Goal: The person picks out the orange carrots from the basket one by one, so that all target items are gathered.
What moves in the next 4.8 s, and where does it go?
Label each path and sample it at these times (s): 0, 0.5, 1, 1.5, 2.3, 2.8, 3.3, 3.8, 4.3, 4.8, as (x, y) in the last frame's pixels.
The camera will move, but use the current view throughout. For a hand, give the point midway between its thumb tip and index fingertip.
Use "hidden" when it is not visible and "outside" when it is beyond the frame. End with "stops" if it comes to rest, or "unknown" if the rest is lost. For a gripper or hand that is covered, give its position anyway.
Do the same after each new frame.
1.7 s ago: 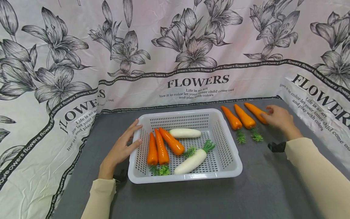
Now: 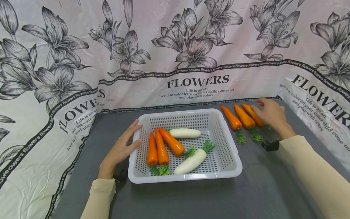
orange carrot: (172, 142) (172, 142) (172, 142) (172, 142) (172, 142) (172, 141) (171, 139) (171, 136) (171, 134) (171, 132)
right hand: (255, 104) (228, 97) (199, 107) (178, 129) (172, 141) (172, 141) (173, 139) (177, 139) (178, 138) (177, 136)

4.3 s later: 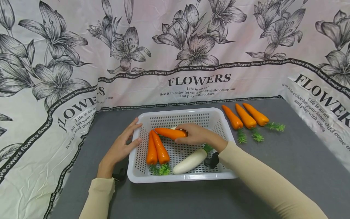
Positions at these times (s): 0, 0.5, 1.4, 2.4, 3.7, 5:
orange carrot: (171, 134) (171, 131) (175, 116) (252, 94) (269, 106) (268, 111)
right hand: (178, 137) (178, 135) (182, 120) (250, 98) (272, 108) (275, 112)

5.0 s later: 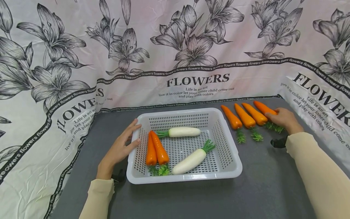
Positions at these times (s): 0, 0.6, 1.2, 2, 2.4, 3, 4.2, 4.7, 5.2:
right hand: (274, 112) (269, 103) (233, 91) (187, 106) (175, 118) (166, 132) (160, 147) (161, 148) (164, 150)

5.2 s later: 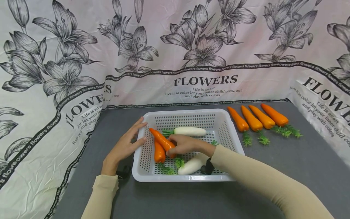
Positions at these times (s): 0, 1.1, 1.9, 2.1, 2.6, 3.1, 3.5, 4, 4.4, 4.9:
orange carrot: (164, 142) (168, 134) (168, 134) (169, 134) (171, 131) (205, 109) (232, 103) (254, 103) (273, 99) (290, 104)
right hand: (169, 149) (171, 135) (172, 136) (172, 136) (175, 133) (209, 112) (235, 104) (256, 104) (275, 102) (292, 105)

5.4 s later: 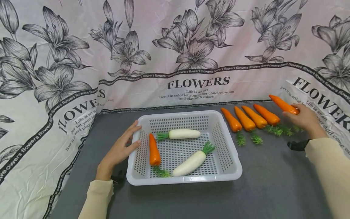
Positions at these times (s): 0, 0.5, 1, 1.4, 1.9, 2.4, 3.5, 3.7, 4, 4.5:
orange carrot: (284, 105) (282, 109) (277, 112) (276, 114) stops
right hand: (290, 109) (288, 113) (285, 116) (282, 117) (282, 118) (286, 116) (251, 93) (234, 93) (211, 99) (179, 111)

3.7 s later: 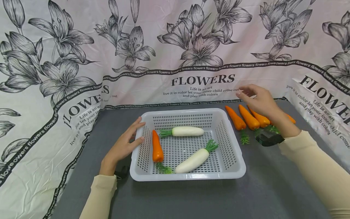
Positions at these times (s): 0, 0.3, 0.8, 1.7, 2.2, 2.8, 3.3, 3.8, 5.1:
orange carrot: (157, 148) (157, 148) (157, 148) (157, 148) (157, 148) (157, 147) (160, 143) (163, 142) (172, 135)
right hand: (240, 91) (215, 97) (183, 109) (163, 133) (159, 141) (160, 147) (163, 150) (166, 146) (175, 136)

